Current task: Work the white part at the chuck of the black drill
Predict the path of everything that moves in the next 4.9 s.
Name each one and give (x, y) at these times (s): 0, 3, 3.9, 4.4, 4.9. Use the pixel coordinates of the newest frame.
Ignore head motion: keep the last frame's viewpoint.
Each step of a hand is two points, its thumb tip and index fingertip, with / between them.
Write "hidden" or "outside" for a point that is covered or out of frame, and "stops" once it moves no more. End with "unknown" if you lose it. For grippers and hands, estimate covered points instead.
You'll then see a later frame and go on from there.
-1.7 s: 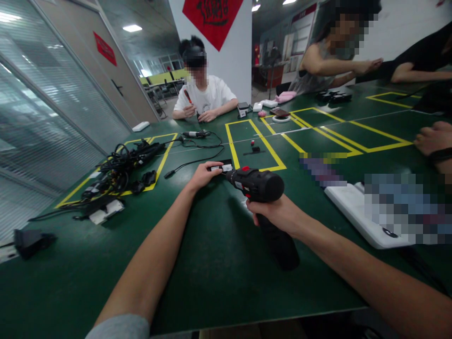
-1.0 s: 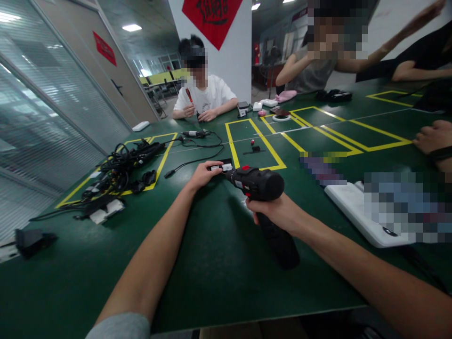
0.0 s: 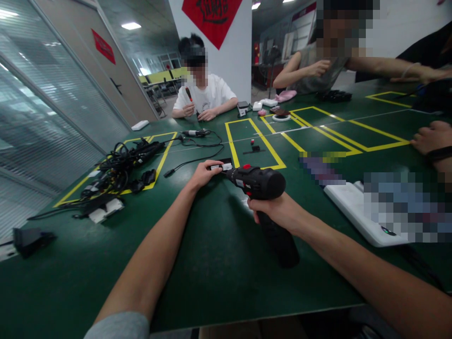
black cordless drill: (268, 195) (248, 224) stops
black plastic housing: (223, 161) (220, 163) (194, 158) (143, 201) (50, 279)
white metal bracket: (225, 167) (222, 168) (250, 159) (249, 160) (236, 164)
left hand: (222, 170)/(223, 164) (225, 174)/(223, 161) (193, 152)/(190, 153) unknown
right hand: (249, 209)/(248, 207) (234, 160)/(230, 153) (258, 162)/(255, 164) (254, 162)/(252, 164) (242, 167)/(240, 163)

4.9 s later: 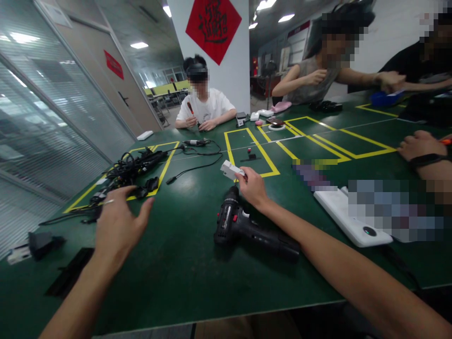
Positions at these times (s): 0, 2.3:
white metal bracket: (232, 171) (73, 259)
left hand: (149, 202)/(134, 186) (166, 208)/(148, 198)

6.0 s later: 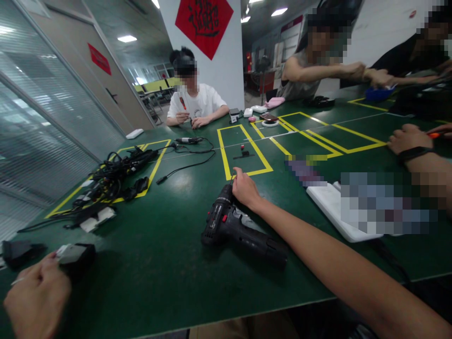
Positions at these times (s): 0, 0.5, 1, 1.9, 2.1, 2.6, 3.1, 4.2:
black cordless drill: (233, 228) (233, 228) (233, 228) (233, 228) (226, 225) (227, 205) (164, 199) (176, 203)
black plastic housing: hidden hidden (122, 225) (206, 168) (209, 172) (203, 172) (203, 172) (216, 168)
white metal bracket: hidden hidden (135, 219) (212, 170) (213, 173) (204, 176) (204, 176) (219, 171)
right hand: (237, 179)/(234, 169) (238, 180)/(234, 169) (235, 180)/(234, 169) (216, 205)/(214, 190) (220, 244)/(224, 208) (228, 225)/(231, 193) (191, 206)/(184, 187) (216, 171)/(216, 163)

